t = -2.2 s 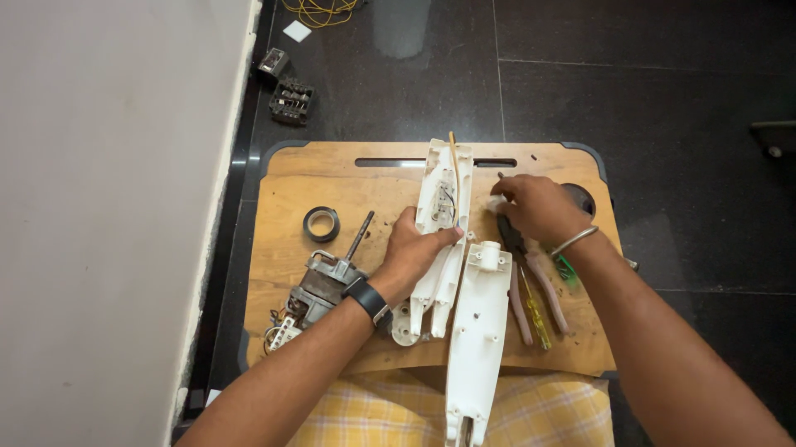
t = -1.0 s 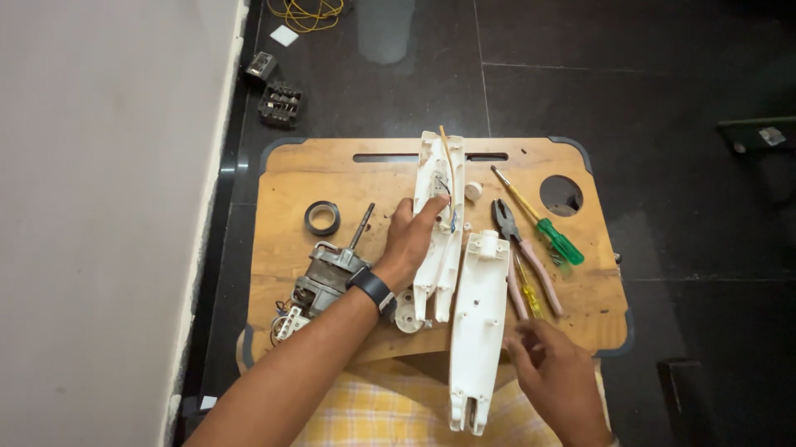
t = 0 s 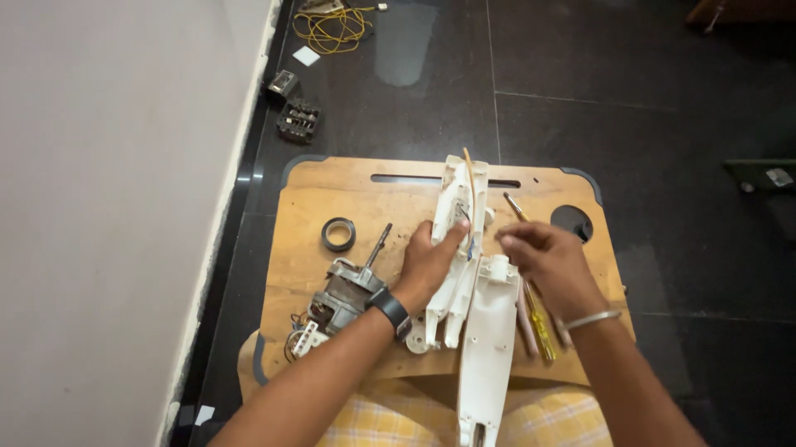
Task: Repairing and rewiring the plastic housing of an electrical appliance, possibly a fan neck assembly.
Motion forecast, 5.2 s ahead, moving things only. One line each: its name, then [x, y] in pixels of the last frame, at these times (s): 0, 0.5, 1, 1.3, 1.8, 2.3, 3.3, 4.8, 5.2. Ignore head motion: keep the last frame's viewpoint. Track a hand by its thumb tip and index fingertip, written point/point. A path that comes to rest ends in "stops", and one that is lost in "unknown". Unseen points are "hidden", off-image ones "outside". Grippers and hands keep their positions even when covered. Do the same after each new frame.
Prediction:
white housing half with wiring: [456, 251] [460, 252] [462, 253] [461, 253] [460, 251] [458, 254] [458, 250] [440, 268] [439, 273]
green-handled screwdriver: [517, 211] [517, 211] [517, 211] [517, 211] [517, 211] [561, 225] [546, 140] [519, 171] [527, 167]
left hand: [464, 224]/[455, 235] [472, 233]/[452, 239] [473, 234]/[452, 239] [473, 234]/[452, 240] [470, 234]/[451, 240] [468, 235]/[444, 233] [467, 228]/[450, 228] [460, 203]/[454, 199] [452, 211]/[453, 209]
right hand: [505, 242]/[498, 239] [478, 187]/[473, 183] [475, 189]/[473, 183] [473, 189]/[474, 185] [517, 186]/[524, 191] [555, 221]/[556, 198] [529, 159]/[535, 165] [497, 181]/[524, 162] [499, 179]/[526, 159]

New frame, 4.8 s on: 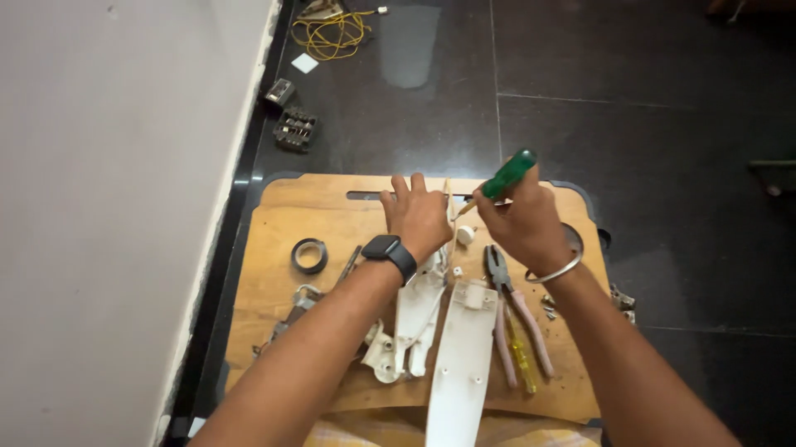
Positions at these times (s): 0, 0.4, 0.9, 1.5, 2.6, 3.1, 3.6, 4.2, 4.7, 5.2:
green-handled screwdriver: [494, 186] [586, 177] [595, 179] [601, 180] [591, 159] [567, 168] [571, 165] [552, 167] [506, 155] [446, 190]
left hand: [442, 215]/[436, 211] [436, 222]/[438, 219] [431, 222]/[435, 219] [438, 224]/[437, 216] [427, 217]/[414, 213] [423, 218]/[409, 214] [423, 218]/[414, 212] [425, 216]/[422, 213] [477, 172]/[461, 140] [440, 162]/[450, 144]
right hand: [477, 194]/[506, 174] [479, 193]/[507, 171] [478, 194]/[506, 170] [479, 194]/[507, 173] [480, 186]/[509, 175] [469, 192]/[499, 180] [472, 187]/[502, 175] [466, 194]/[480, 160] [443, 184]/[459, 160] [451, 156]/[447, 114]

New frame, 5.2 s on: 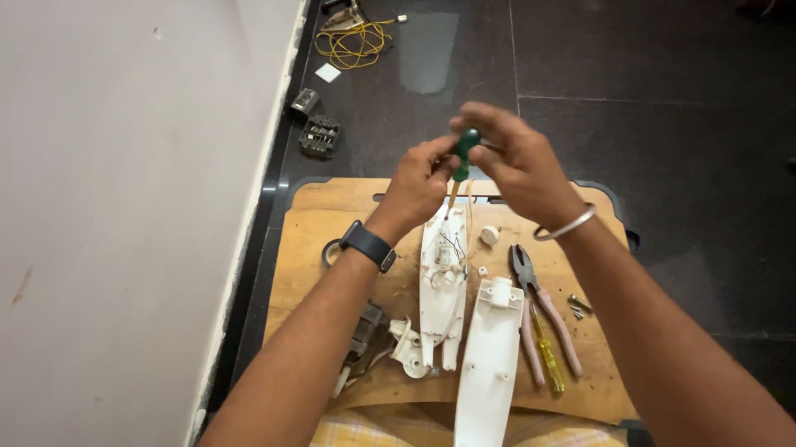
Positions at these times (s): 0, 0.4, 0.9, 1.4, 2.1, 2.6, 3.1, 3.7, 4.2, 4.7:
green-handled screwdriver: [460, 171] [456, 154] [464, 156] [458, 153] [457, 163] [455, 163] [464, 160] [458, 161] [461, 167] [468, 166]
left hand: [456, 160]/[466, 143] [465, 162]/[437, 136] [465, 168]/[470, 166] [459, 167]/[459, 151] [455, 169]/[463, 163] [456, 173]/[461, 170] [465, 176]/[468, 168] [460, 171]/[457, 163] [460, 182]/[453, 164] [461, 284]/[457, 280]
right hand: [467, 154]/[462, 114] [447, 144]/[468, 132] [449, 143]/[460, 113] [448, 153]/[460, 124] [456, 154]/[459, 130] [452, 160]/[443, 128] [446, 164]/[474, 138] [441, 157]/[466, 135] [461, 147]/[456, 126] [470, 144]/[468, 122]

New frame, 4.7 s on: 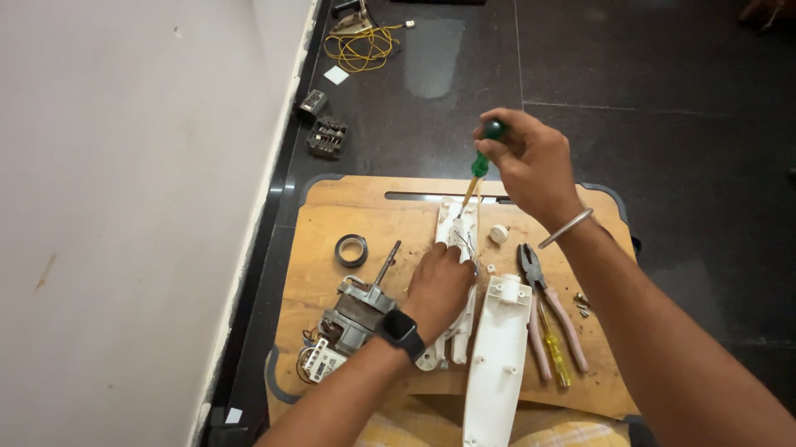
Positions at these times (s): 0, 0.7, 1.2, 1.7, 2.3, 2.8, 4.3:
green-handled screwdriver: [480, 166] [538, 279] [522, 282] [510, 288] [515, 281] [538, 270] [564, 274]
left hand: [468, 281]/[464, 278] [476, 286]/[463, 276] [465, 278]/[457, 271] [466, 272]/[428, 216] [465, 270]/[440, 220] stops
right hand: [482, 145]/[481, 124] [509, 222]/[500, 224] [494, 224]/[484, 228] [482, 235]/[470, 235] [491, 221]/[486, 213] [511, 211]/[512, 200] [522, 412]/[523, 377]

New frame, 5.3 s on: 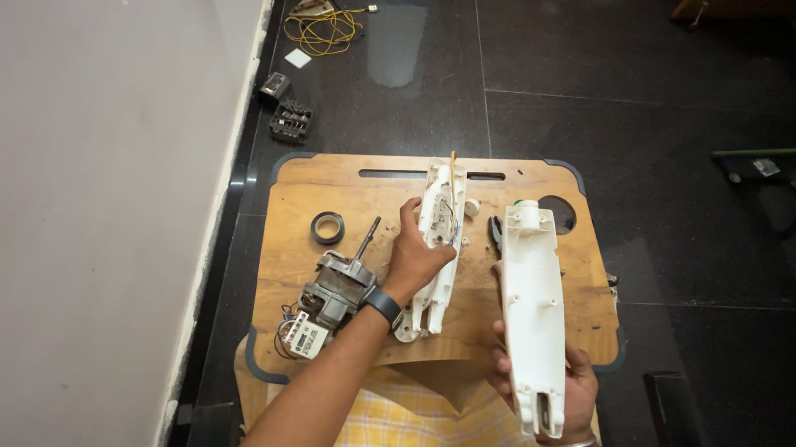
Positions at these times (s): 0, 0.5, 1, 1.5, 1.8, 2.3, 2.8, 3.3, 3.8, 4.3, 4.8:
white housing cover: [534, 314] [471, 251] [460, 245] [459, 244] [453, 240] [443, 246] [445, 244] [492, 277] [483, 299] stops
left hand: [450, 248]/[417, 198] [451, 249]/[423, 203] [445, 249]/[421, 200] [447, 247]/[424, 198] [441, 235]/[428, 202] [418, 209]/[423, 206] [421, 210]/[428, 195] [455, 223]/[421, 201] [454, 230]/[423, 203] [458, 235]/[429, 203] [463, 236]/[439, 200]
right hand: [572, 341]/[515, 312] [462, 281]/[490, 237] [447, 269]/[481, 230] [445, 268]/[477, 228] [439, 260]/[471, 221] [428, 270]/[459, 229] [437, 272]/[464, 230] [482, 307]/[519, 265] [489, 265]/[501, 237] [450, 158]/[453, 157] [438, 173]/[428, 165]

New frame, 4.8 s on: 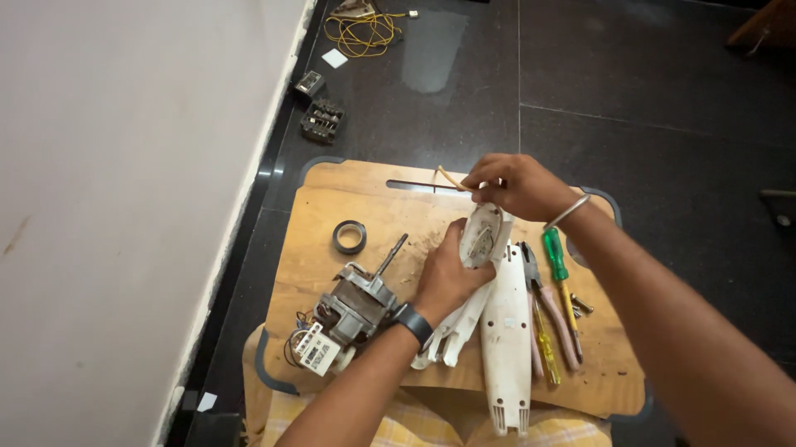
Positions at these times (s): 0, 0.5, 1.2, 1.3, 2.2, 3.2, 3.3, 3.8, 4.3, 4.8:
left hand: [491, 266]/[468, 224] [496, 267]/[471, 218] [492, 265]/[462, 210] [490, 258]/[461, 212] [492, 266]/[479, 187] [502, 269]/[497, 209] [503, 269]/[502, 208] [504, 269]/[508, 212] [510, 238]/[499, 204] [502, 225]/[489, 198]
right hand: [471, 198]/[461, 188] [481, 206]/[466, 198] [487, 214]/[464, 180] [512, 205]/[505, 181] [504, 229]/[493, 212] [519, 215]/[501, 198] [521, 216]/[503, 204] [514, 221]/[518, 196] [512, 210]/[510, 189] [510, 215]/[518, 172]

